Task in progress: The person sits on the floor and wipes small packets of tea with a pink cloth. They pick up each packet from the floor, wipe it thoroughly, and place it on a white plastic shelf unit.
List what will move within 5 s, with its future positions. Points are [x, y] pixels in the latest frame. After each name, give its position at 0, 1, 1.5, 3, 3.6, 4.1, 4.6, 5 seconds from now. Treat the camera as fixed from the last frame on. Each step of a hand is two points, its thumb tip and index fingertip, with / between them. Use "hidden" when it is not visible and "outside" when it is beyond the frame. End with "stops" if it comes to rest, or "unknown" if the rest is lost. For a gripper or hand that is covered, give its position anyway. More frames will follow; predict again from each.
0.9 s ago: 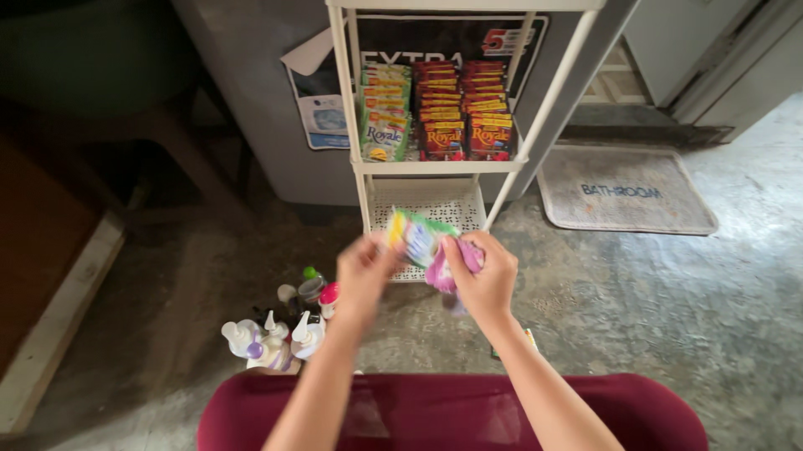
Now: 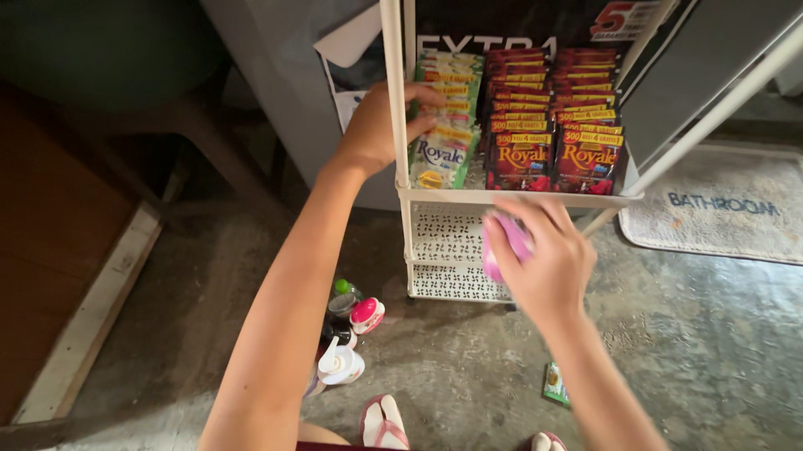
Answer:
pink cloth: [504, 244] [456, 233] [458, 230] [546, 426] [538, 417] [549, 374] [483, 422] [513, 416]
green Royale packet: [556, 383] [556, 383] [556, 383] [572, 369] [510, 387] [519, 417] [496, 419] [508, 396]
left hand: [435, 118]/[438, 101] [412, 185]/[398, 146] [417, 167]/[401, 136] [556, 374]/[547, 370] [495, 318]/[482, 321] [477, 330]/[539, 334] [440, 354]/[500, 338] [463, 362]/[507, 337]
right hand: [490, 220]/[502, 205] [432, 194]/[449, 188] [433, 192]/[450, 180] [559, 383]/[589, 373] [513, 382]/[515, 379] [533, 347]/[545, 322] [454, 438]/[445, 406] [473, 419]/[462, 391]

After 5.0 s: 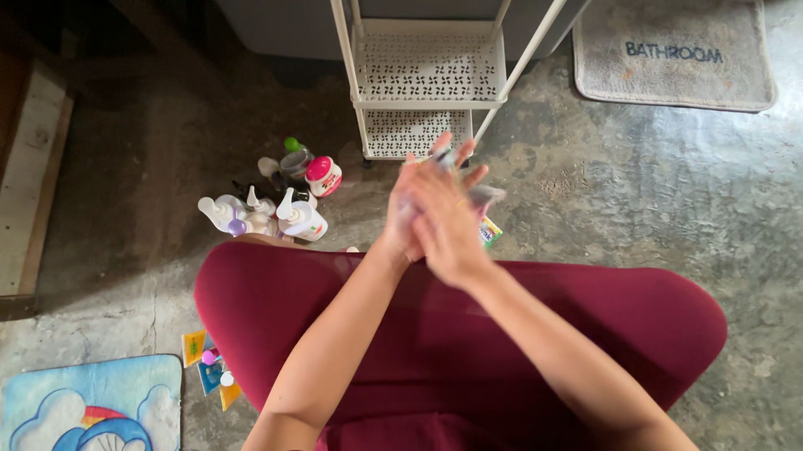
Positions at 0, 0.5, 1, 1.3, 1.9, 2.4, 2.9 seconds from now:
pink cloth: [452, 200] [474, 169] [530, 175] [427, 242] [486, 205] [458, 184] [437, 154]
green Royale packet: [444, 169] [453, 207] [497, 194] [472, 186] [415, 180] [408, 176] hidden
left hand: [408, 161]/[449, 141] [429, 168]/[476, 180] [426, 163]/[455, 178] [448, 165]/[475, 156] [407, 176]/[407, 175] [407, 199]/[391, 176] [467, 192]/[465, 190]
right hand: [418, 210]/[407, 181] [503, 146]/[478, 143] [593, 143]/[541, 176] [462, 198]/[445, 219] [518, 166]/[494, 181] [485, 153]/[464, 167] [445, 152]/[452, 135]

